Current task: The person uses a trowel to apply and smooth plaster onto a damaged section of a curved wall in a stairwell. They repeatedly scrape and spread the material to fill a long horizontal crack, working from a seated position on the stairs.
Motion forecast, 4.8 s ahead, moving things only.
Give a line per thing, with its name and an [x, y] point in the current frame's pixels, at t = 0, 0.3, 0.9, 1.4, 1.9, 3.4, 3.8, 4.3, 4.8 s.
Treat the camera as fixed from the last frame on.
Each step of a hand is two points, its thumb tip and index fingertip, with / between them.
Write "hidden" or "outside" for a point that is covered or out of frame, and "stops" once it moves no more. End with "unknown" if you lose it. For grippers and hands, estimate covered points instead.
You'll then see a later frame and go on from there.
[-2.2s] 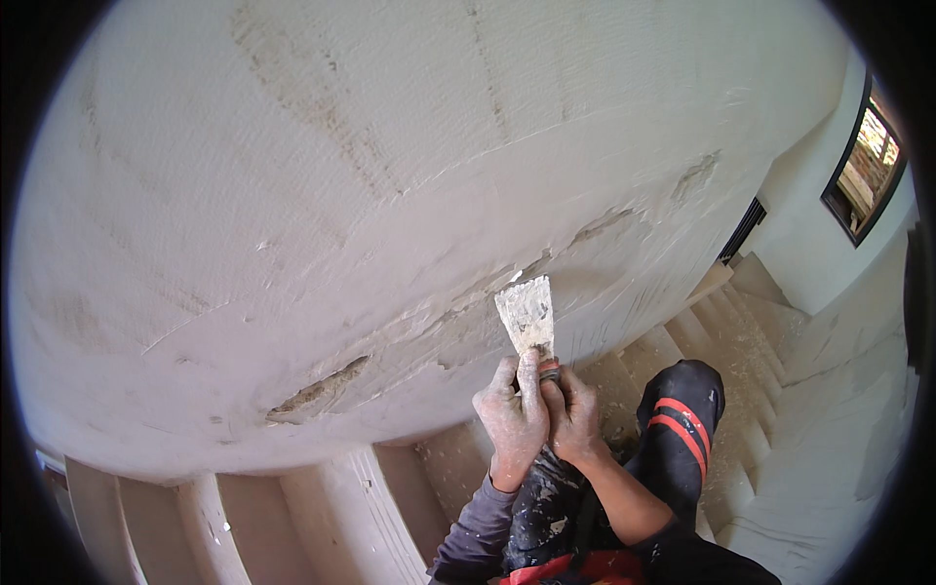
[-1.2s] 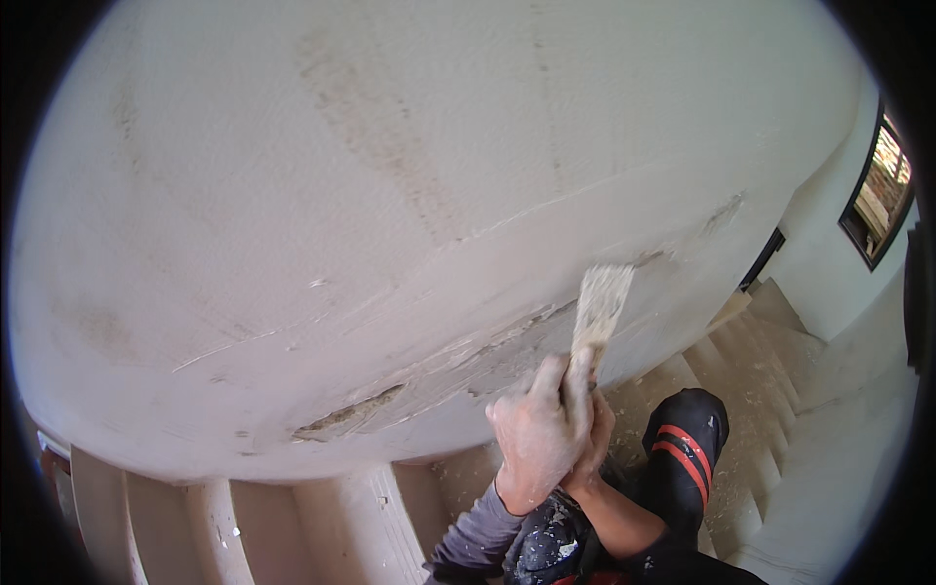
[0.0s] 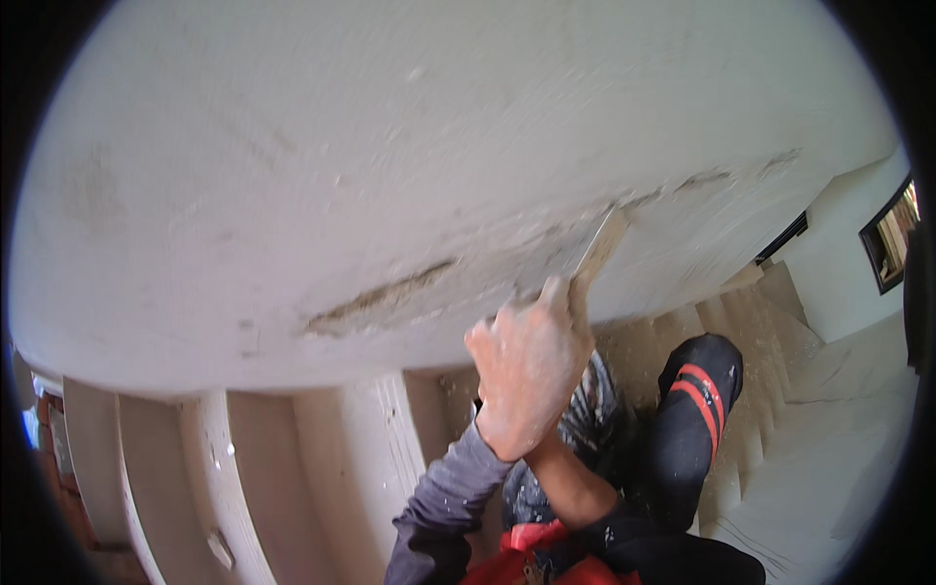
plaster-covered putty knife with black and red handle: [584, 275] [599, 267] [618, 246] [587, 281] [598, 282] [576, 292] [598, 292] [575, 276] [595, 288]
left hand: [572, 284]/[561, 300] [576, 281]/[561, 287] [599, 259]/[582, 280] [586, 289]/[577, 306] [595, 284]/[595, 294] [569, 296]/[555, 323] [591, 292]/[592, 299] [572, 284]/[554, 317] [590, 289]/[581, 303]
right hand: [532, 331]/[519, 316] [545, 324]/[530, 308] [560, 316]/[544, 298] [587, 331]/[573, 324] [599, 324]/[596, 318] [568, 345]/[539, 345] [593, 336]/[590, 330] [567, 342]/[531, 338] [588, 333]/[582, 324]

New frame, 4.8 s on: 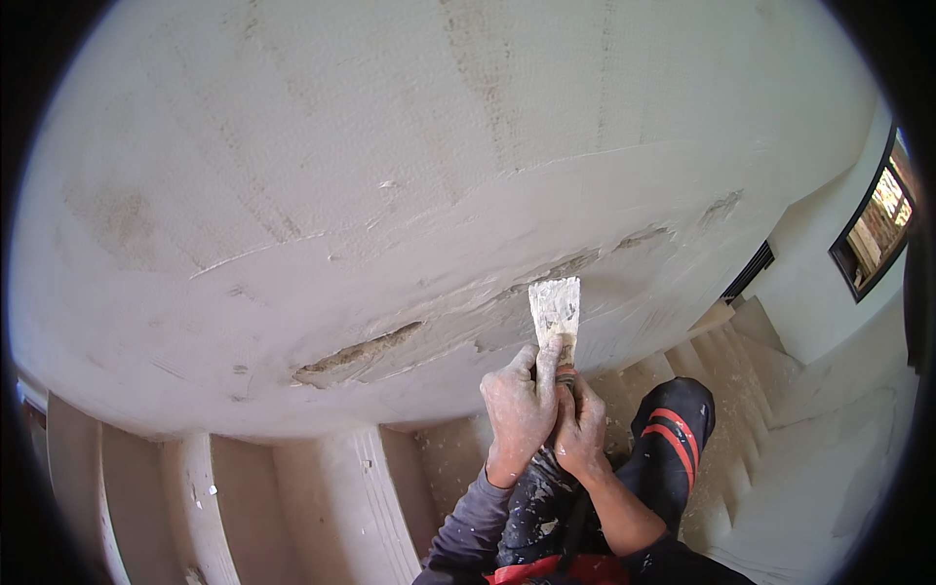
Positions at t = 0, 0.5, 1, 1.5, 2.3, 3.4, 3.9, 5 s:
plaster-covered putty knife with black and red handle: [560, 344] [548, 342] [570, 343] [573, 338] [546, 356] [501, 367] [552, 355] [565, 356]
left hand: [555, 345]/[547, 359] [543, 342]/[533, 362] [564, 341]/[559, 357] [566, 339]/[562, 350] [536, 354]/[543, 363] [494, 365]/[483, 388] [544, 352]/[549, 355] [556, 351]/[553, 364]
right hand: [556, 386]/[550, 378] [547, 385]/[530, 390] [570, 385]/[559, 378] [574, 378]/[559, 374] [550, 397]/[548, 392] [493, 410]/[478, 407] [556, 395]/[550, 390] [556, 394]/[546, 386]

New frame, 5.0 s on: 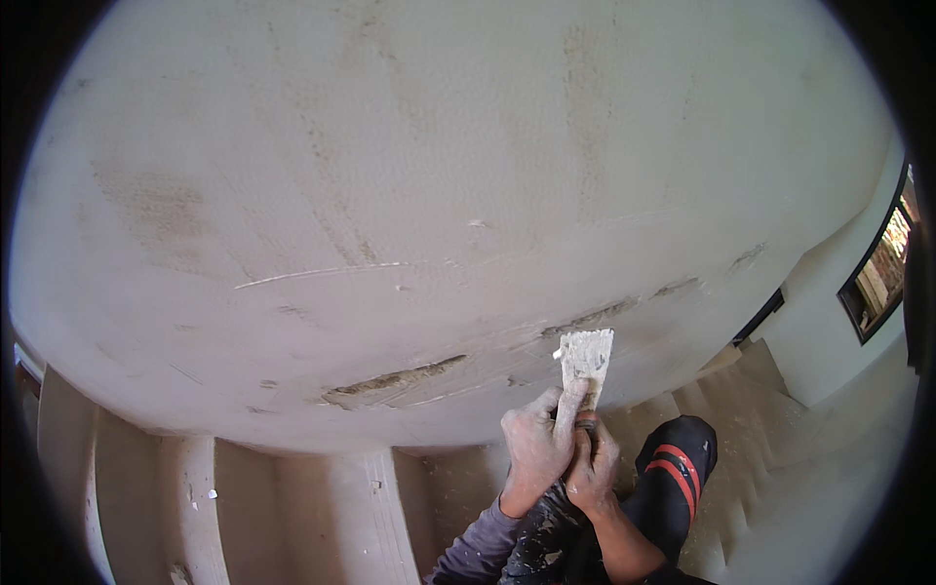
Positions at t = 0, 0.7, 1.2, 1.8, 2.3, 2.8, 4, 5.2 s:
plaster-covered putty knife with black and red handle: [585, 392] [576, 381] [570, 393] [566, 383] [540, 390] [570, 387] [523, 398] [536, 393]
left hand: [579, 386]/[574, 398] [570, 375]/[556, 397] [566, 387]/[565, 398] [556, 376]/[558, 384] [537, 383]/[525, 399] [559, 382]/[564, 386] [515, 387]/[510, 403] [521, 382]/[526, 393]
right hand: [573, 427]/[564, 419] [570, 421]/[554, 420] [572, 429]/[569, 428] [564, 416]/[565, 408] [536, 430]/[518, 430] [565, 426]/[562, 419] [515, 439]/[499, 438] [527, 429]/[526, 422]

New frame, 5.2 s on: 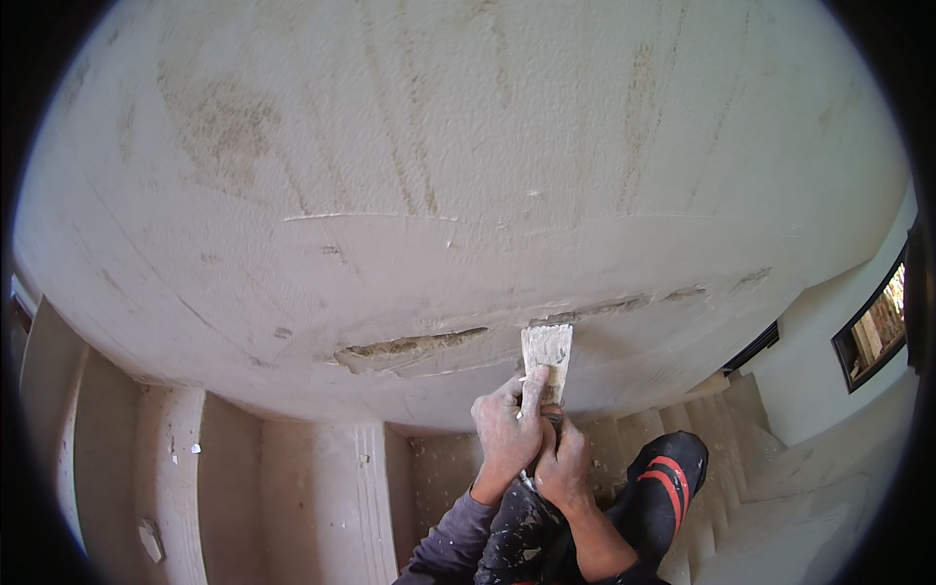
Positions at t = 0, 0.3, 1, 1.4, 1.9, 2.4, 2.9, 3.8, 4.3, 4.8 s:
plaster-covered putty knife with black and red handle: [550, 386] [535, 390] [561, 379] [553, 385] [571, 390] [573, 377] [553, 375] [562, 381] [560, 379] [615, 314]
left hand: [539, 373]/[540, 385] [532, 373]/[523, 395] [556, 367]/[548, 385] [556, 365]/[539, 386] [566, 376]/[557, 388] [568, 363]/[556, 379] [562, 361]/[532, 379] [560, 363]/[541, 387] [561, 357]/[532, 385] [604, 307]/[581, 316]
right hand: [537, 421]/[534, 414] [525, 424]/[507, 419] [559, 415]/[549, 409] [548, 413]/[527, 411] [564, 422]/[554, 417] [568, 409]/[553, 404] [544, 409]/[515, 407] [559, 413]/[538, 412] [553, 408]/[527, 419] [601, 366]/[569, 372]

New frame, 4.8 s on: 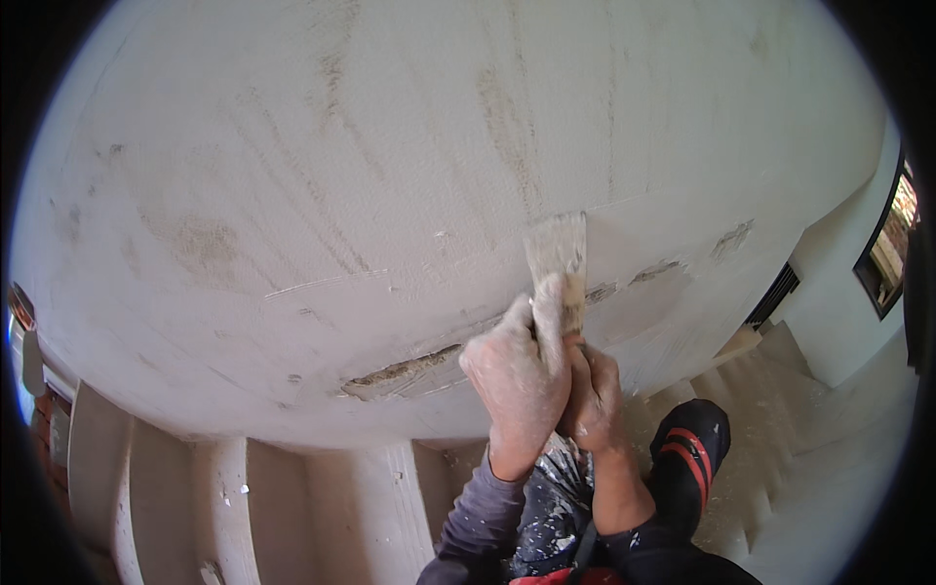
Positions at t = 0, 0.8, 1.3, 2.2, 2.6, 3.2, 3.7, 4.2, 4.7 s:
plaster-covered putty knife with black and red handle: [565, 304] [547, 364] [557, 352] [583, 342] [577, 338] [588, 339] [562, 350] [579, 330] [585, 333]
left hand: [544, 300]/[534, 312] [529, 352]/[540, 365] [536, 343]/[556, 357] [557, 340]/[582, 334] [560, 447]/[552, 433] [562, 470]/[533, 448] stops
right hand: [560, 355]/[536, 365] [546, 395]/[547, 392] [560, 382]/[569, 374] [614, 379]/[617, 347] [610, 365]/[612, 332] [605, 373]/[603, 335] [592, 374]/[593, 338] [604, 359]/[606, 326] [604, 362]/[606, 329]

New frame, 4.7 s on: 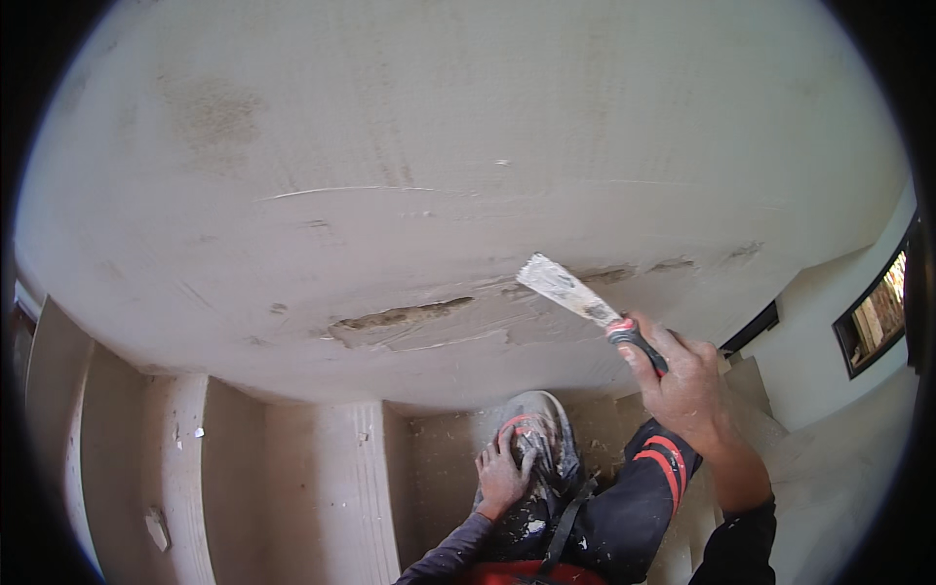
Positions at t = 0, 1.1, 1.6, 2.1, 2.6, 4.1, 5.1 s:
plaster-covered putty knife with black and red handle: [603, 314] [576, 322] [455, 324] [610, 319] [467, 318] [577, 343] [501, 320]
left hand: [533, 452]/[505, 428] [534, 453]/[507, 429] [529, 452]/[503, 428] [528, 453]/[502, 431] [529, 451]/[502, 430] [562, 343]/[577, 339] [489, 326]/[516, 317]
right hand: [617, 347]/[624, 314] [587, 352]/[598, 321] [502, 354]/[510, 322] [636, 348]/[644, 317] [522, 346]/[527, 321] [600, 378]/[604, 349] [547, 352]/[553, 321]

